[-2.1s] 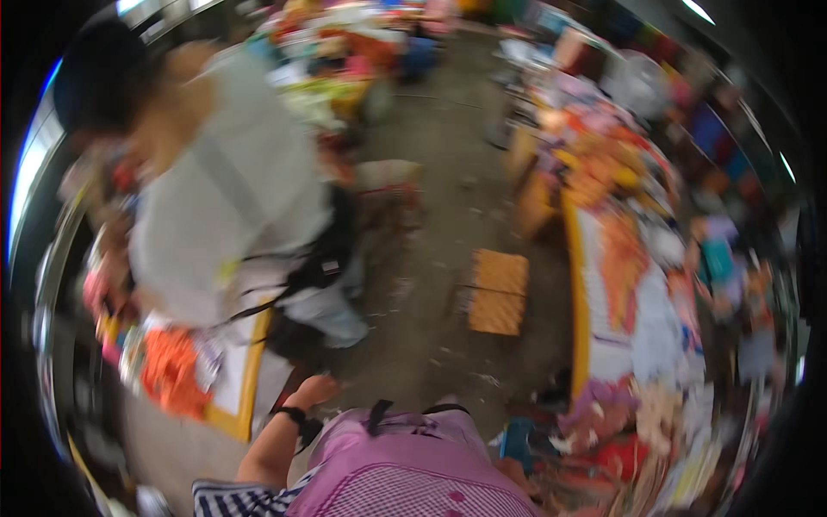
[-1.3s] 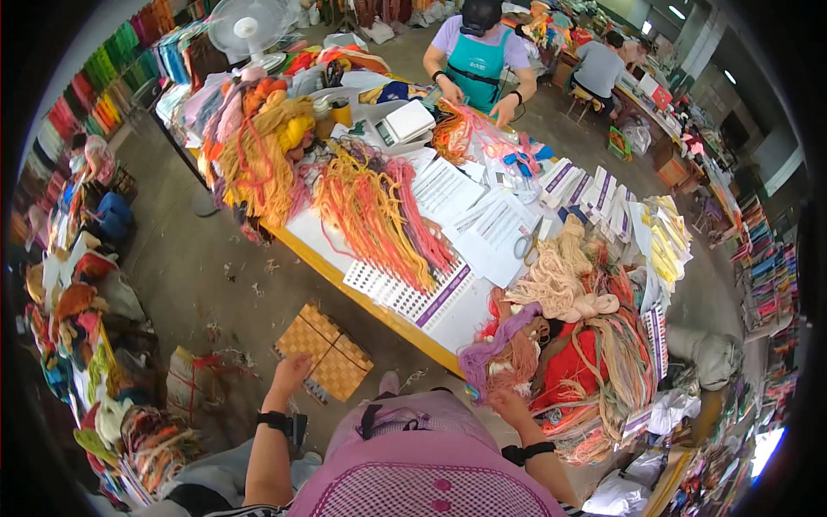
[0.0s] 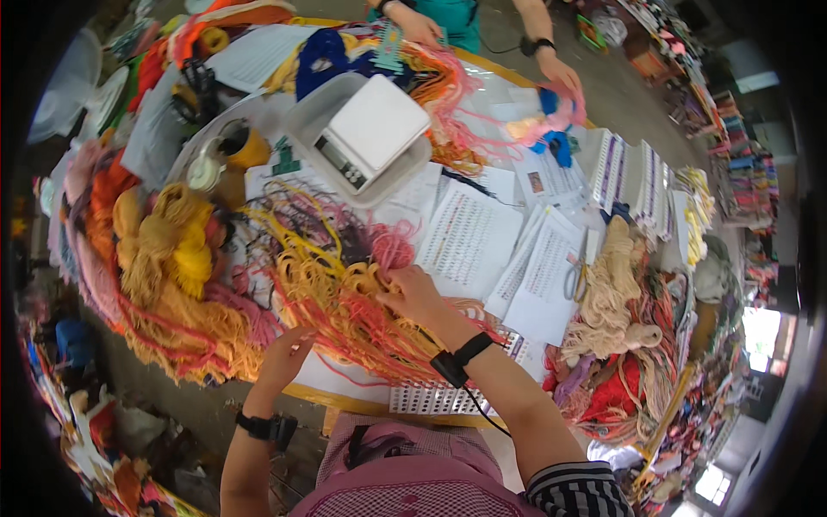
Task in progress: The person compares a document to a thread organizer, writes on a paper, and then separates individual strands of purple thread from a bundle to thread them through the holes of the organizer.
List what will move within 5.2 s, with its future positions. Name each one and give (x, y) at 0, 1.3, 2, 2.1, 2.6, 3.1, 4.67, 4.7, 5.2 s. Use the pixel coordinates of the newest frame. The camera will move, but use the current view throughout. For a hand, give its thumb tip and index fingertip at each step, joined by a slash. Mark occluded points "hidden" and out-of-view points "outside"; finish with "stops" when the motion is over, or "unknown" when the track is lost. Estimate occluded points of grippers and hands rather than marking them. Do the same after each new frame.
handwritten paper sheet: (407, 202) (407, 202) (407, 202) (407, 202) (407, 202) (407, 202) (487, 506) (483, 510) outside
multicolored thread bundle on organizer card: (362, 297) (341, 307) (369, 304) (365, 306) (339, 358) stops
left hand: (311, 342)/(312, 331) (250, 240)/(246, 247) (394, 327)/(390, 321) (395, 301)/(391, 294) (351, 198)/(365, 205) (351, 199)/(356, 205) outside/(455, 500) outside/(457, 503) outside
right hand: (384, 293)/(388, 274) (382, 326)/(369, 305) (393, 309)/(385, 291) (419, 300)/(416, 286) (425, 211)/(429, 221) (419, 218)/(429, 223) (536, 464)/(551, 455) (535, 471)/(549, 461) outside/(438, 514)

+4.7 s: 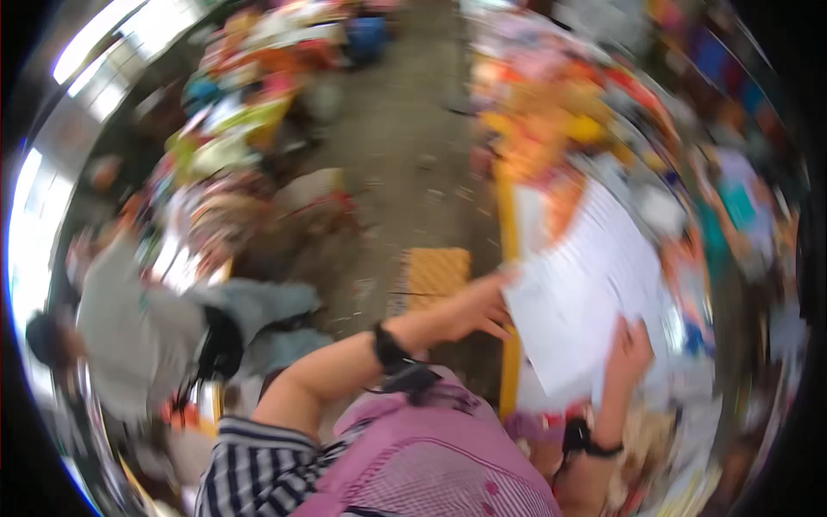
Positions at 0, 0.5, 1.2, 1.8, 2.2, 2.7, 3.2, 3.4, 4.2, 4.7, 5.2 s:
handwritten paper sheet: (581, 287) (450, 309) (320, 401) (312, 422) (354, 407) (367, 412) (340, 444) (340, 448) (336, 443) (342, 452) (350, 460)
printed chart with small picture: hidden hidden hidden (137, 361) (137, 361) (154, 345) (179, 323) (175, 333) (175, 384) (178, 377) (157, 361)
left hand: (511, 272)/(528, 299) (385, 356)/(379, 355) (291, 441)/(294, 436) (280, 451)/(283, 448) (226, 414)/(230, 412) (147, 359)/(151, 357) (167, 337)/(173, 335) (165, 347)/(168, 345) (164, 390)/(165, 390) (166, 383)/(167, 384) (144, 359)/(144, 359)
right hand: (622, 317)/(624, 334) (509, 298)/(523, 276) (359, 399)/(368, 388) (351, 436)/(367, 420) (369, 422)/(386, 404) (384, 431)/(395, 423) (341, 442)/(353, 435) (342, 444)/(354, 438) (336, 447)/(348, 441) (345, 470)/(360, 467) (354, 485)/(367, 482)

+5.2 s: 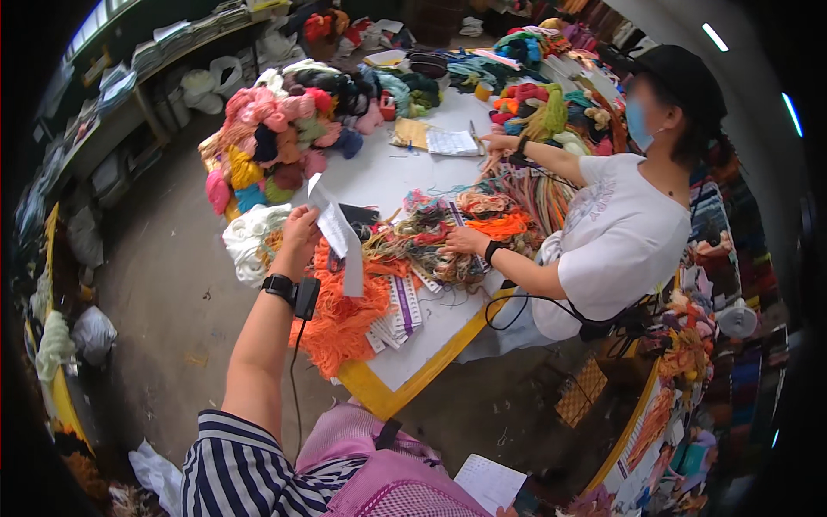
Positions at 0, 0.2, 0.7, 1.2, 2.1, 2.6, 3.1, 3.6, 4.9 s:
handwritten paper sheet: (490, 483) (491, 489) (490, 499) (491, 485) (488, 503) (499, 494) (497, 490) (493, 494) (511, 503)
printed chart with small picture: (337, 233) (355, 196) (371, 227) (373, 227) (366, 217) (357, 264) (352, 264) (355, 264) (354, 255)
left hand: (316, 206)/(315, 204) (323, 188)/(323, 186) (338, 234)/(334, 227) (400, 252)/(402, 221) (361, 221)/(349, 219) (320, 266)/(295, 242) (318, 265)/(293, 240) (327, 263)/(317, 247) (320, 273)/(314, 250)
right hand: (498, 506)/(501, 505) (493, 512)/(496, 510) (489, 512)/(493, 513) (485, 509)/(491, 510) (514, 505)/(520, 509) (520, 504)/(525, 507) (566, 488)/(570, 490) (530, 509)/(534, 510) (533, 513)/(534, 509)

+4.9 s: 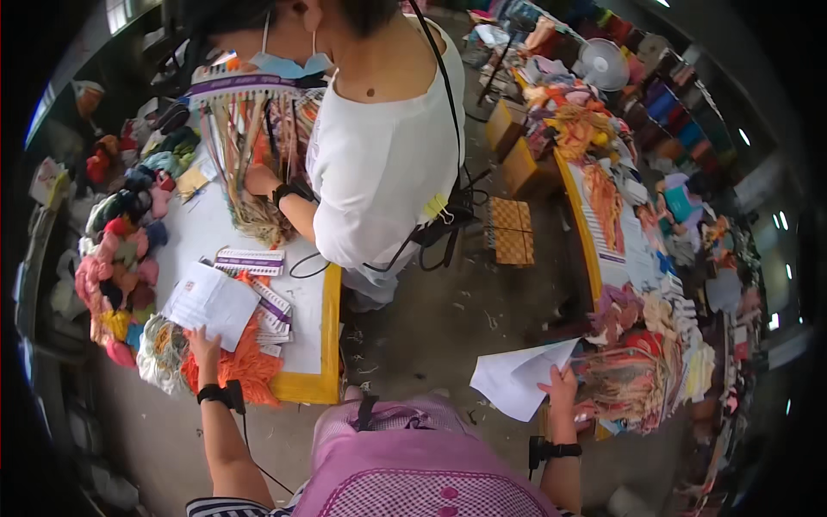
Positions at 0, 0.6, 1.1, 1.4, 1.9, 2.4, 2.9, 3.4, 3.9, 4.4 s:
handwritten paper sheet: (519, 377) (573, 319) (605, 294) (615, 271) (600, 240) (597, 260) (592, 269) (596, 264) (598, 282) (600, 287)
wooden pencil: hidden (608, 351) (624, 325) (634, 301) (631, 296) (614, 290) (599, 294) (601, 297) (600, 298) (593, 294)
printed chart with small picture: (211, 304) (338, 316) hidden hidden hidden hidden hidden hidden hidden hidden
left hand: (212, 338)/(196, 326) (498, 327)/(490, 320) (577, 289)/(576, 296) (594, 259)/(592, 265) (585, 235)/(582, 238) (578, 254)/(575, 260) (574, 261)/(571, 265) (578, 257)/(575, 262) (580, 258)/(572, 263) (596, 264)/(596, 261)
right hand: (548, 370)/(547, 365) (607, 337)/(599, 334) (624, 311)/(618, 310) (630, 292)/(624, 292) (638, 291)/(623, 293) (611, 283)/(609, 284) (595, 286)/(597, 287) (600, 293)/(603, 289) (597, 293)/(602, 290) (589, 288)/(595, 286)

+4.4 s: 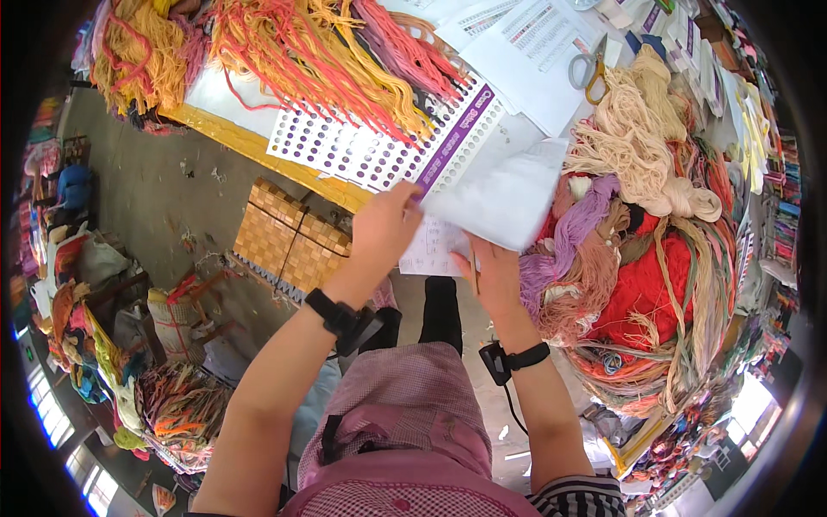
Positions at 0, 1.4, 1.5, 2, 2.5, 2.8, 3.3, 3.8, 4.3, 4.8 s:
handwritten paper sheet: (481, 213) (457, 175) (456, 173) (452, 176) (452, 174) (452, 174) (452, 175) (453, 177) (456, 171) (455, 140)
wooden pencil: (474, 269) (474, 248) (469, 246) (472, 247) (472, 244) (474, 243) (476, 244) (478, 247) (486, 241) (531, 197)
left hand: (421, 207)/(415, 192) (402, 169)/(391, 177) (403, 170)/(392, 176) (405, 171)/(396, 177) (405, 170)/(395, 175) (405, 170)/(395, 175) (405, 170)/(395, 176) (404, 172)/(395, 178) (406, 169)/(395, 177) (381, 117)/(376, 124)
right hand: (459, 257)/(468, 231) (449, 226)/(457, 214) (446, 225)/(454, 213) (450, 230)/(454, 222) (449, 227)/(453, 223) (451, 225)/(455, 221) (453, 224)/(455, 220) (454, 225)/(457, 221) (464, 222)/(465, 217) (501, 174)/(516, 162)

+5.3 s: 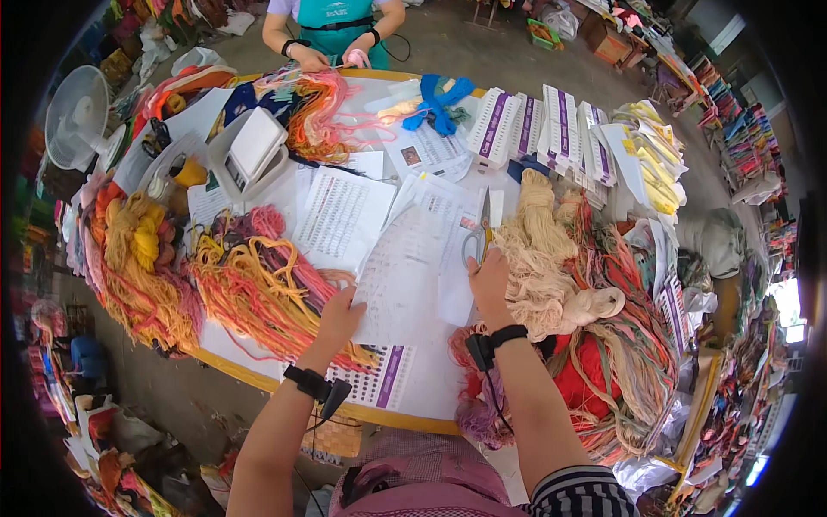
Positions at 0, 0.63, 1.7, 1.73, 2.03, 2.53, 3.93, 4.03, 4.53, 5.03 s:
handwritten paper sheet: (408, 278) (441, 278) (419, 276) stops
multicolored thread bundle on organizer card: (265, 284) (265, 284) (274, 288) (275, 287) (286, 288) (296, 299) (281, 279) stops
left hand: (362, 306)/(363, 294) (415, 284)/(408, 277) (299, 246)/(295, 243) (293, 240)/(290, 236) (265, 259)/(266, 253) (262, 269)/(267, 263) (283, 387)/(289, 376) (281, 387)/(287, 377) (248, 349)/(249, 337) (249, 351)/(250, 336)
right hand: (472, 260)/(487, 252) (471, 261)/(486, 250) (365, 325)/(370, 299) (368, 335)/(373, 311) (367, 385)/(374, 362) (418, 311)/(436, 288) (321, 402)/(319, 375) (319, 404)/(315, 377) (318, 307)/(325, 282) (312, 263)/(324, 237)

